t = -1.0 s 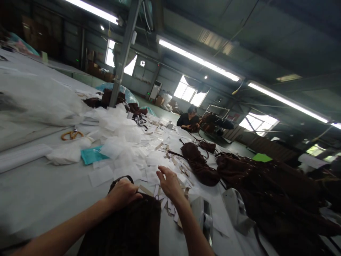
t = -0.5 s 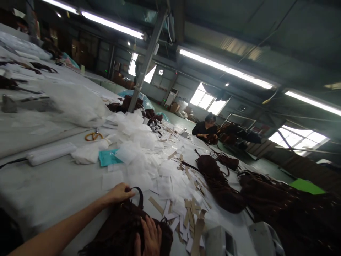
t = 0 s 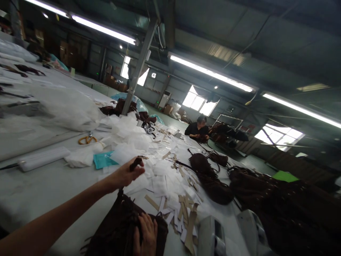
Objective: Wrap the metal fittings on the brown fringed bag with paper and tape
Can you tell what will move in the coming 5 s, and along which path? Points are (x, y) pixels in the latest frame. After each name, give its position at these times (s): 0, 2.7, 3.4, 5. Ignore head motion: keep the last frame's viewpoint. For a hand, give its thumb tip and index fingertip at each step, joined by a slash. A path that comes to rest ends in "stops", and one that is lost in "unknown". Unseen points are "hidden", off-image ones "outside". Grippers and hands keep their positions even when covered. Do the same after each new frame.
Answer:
brown fringed bag: (124, 229) (119, 232) outside outside
small white wrapping paper: hidden (124, 214) (131, 235) (133, 238)
left hand: (144, 170)/(142, 169) (127, 186)/(136, 207) (137, 217)/(129, 224) (135, 225)/(125, 233)
right hand: (137, 228)/(137, 215) (146, 214)/(140, 215) (137, 226)/(129, 228) (138, 226)/(131, 229)

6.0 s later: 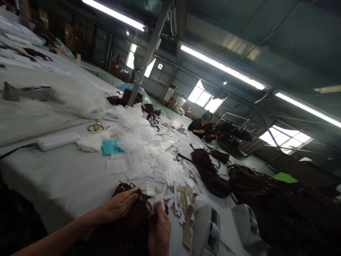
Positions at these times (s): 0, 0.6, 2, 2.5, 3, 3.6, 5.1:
brown fringed bag: (131, 231) (133, 230) hidden hidden (138, 220) (131, 213) (129, 216)
small white wrapping paper: (154, 204) (155, 201) hidden hidden (149, 188) (146, 185) (143, 181)

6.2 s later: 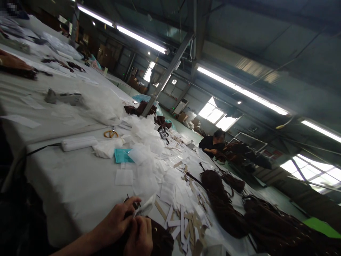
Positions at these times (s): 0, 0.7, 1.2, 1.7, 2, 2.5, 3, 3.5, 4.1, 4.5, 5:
brown fringed bag: (123, 245) (131, 236) (131, 232) (127, 229) (126, 227) (131, 224) (125, 224) (124, 223) (123, 224) stops
small white wrapping paper: (146, 206) (150, 206) (145, 208) (147, 197) (139, 196) (151, 188) (141, 188) stops
left hand: (133, 215)/(141, 201) (137, 211)/(145, 201) (140, 202)/(137, 209) (138, 199)/(138, 204) (136, 193)/(137, 196) (141, 183)/(143, 187) (137, 183)/(136, 188) (136, 185)/(135, 191) (136, 187)/(134, 192) stops
right hand: (138, 220)/(133, 222) (141, 217)/(137, 216) (150, 208)/(138, 217) (143, 200)/(138, 207) (143, 199)/(139, 201) (156, 185)/(152, 187) (141, 191)/(141, 190) (141, 192)/(142, 191) (142, 191)/(142, 191) (140, 193)/(141, 191) (142, 192)/(140, 196)

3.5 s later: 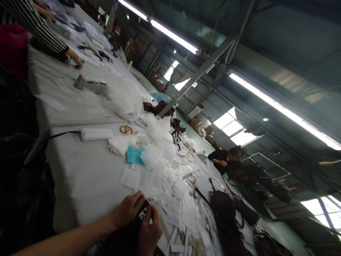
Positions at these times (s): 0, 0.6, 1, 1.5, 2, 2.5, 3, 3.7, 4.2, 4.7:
brown fringed bag: (126, 240) (125, 241) (124, 242) (124, 244) (120, 243) (116, 244) (114, 242) (122, 242) stops
small white wrapping paper: (149, 202) (148, 203) (148, 203) (149, 204) (150, 205) (149, 204) (145, 203) (145, 210) (146, 213) (146, 214)
left hand: (145, 197)/(142, 204) (144, 200)/(141, 205) (144, 202)/(142, 208) (144, 203)/(142, 207) (144, 206)/(143, 207) (142, 205)/(141, 210) (134, 211)/(140, 208) (135, 220)/(135, 219) (139, 205)/(136, 210) (140, 213)/(137, 211)
right hand: (149, 207)/(149, 204) (150, 207)/(149, 204) (148, 208)/(148, 204) (150, 208)/(146, 210) (149, 208)/(145, 210) (142, 211)/(138, 211) (139, 213)/(134, 213) (151, 207)/(140, 218) (150, 212)/(146, 208) (149, 212)/(144, 206)

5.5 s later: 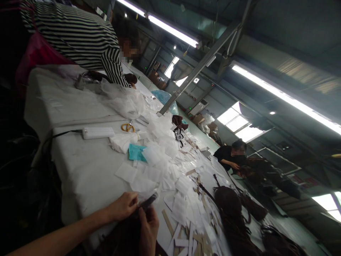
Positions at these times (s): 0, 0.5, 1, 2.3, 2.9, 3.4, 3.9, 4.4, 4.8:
brown fringed bag: (125, 240) (128, 242) (137, 241) outside outside (132, 242) (129, 238) stops
small white wrapping paper: (150, 201) (152, 201) (154, 213) (164, 233) (166, 222) (168, 214) (161, 204) (157, 203) (157, 209)
left hand: (138, 203)/(136, 205) (146, 207)/(152, 202) (144, 211)/(147, 213) (148, 219)/(156, 203) (168, 243)/(166, 248) (160, 210)/(152, 215) (157, 203)/(153, 210) (158, 193)/(151, 204) (158, 200)/(154, 208)

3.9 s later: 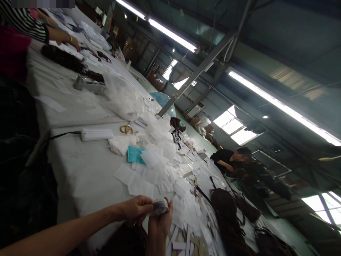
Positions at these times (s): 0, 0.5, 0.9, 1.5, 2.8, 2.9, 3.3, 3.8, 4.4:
brown fringed bag: (128, 242) (127, 242) (127, 244) (128, 248) (124, 247) (124, 247) (124, 250) (127, 255) (126, 254)
small white wrapping paper: (159, 207) (155, 207) (156, 212) (154, 211) (155, 206) (155, 206) (156, 215) (160, 219) (159, 219)
left hand: (156, 207)/(152, 213) (157, 197)/(150, 207) (157, 203)/(153, 211) (157, 212)/(156, 212) (158, 207)/(153, 210) (158, 208)/(153, 211) (160, 223)/(157, 218) (161, 220)/(163, 229) (160, 225)/(159, 229)

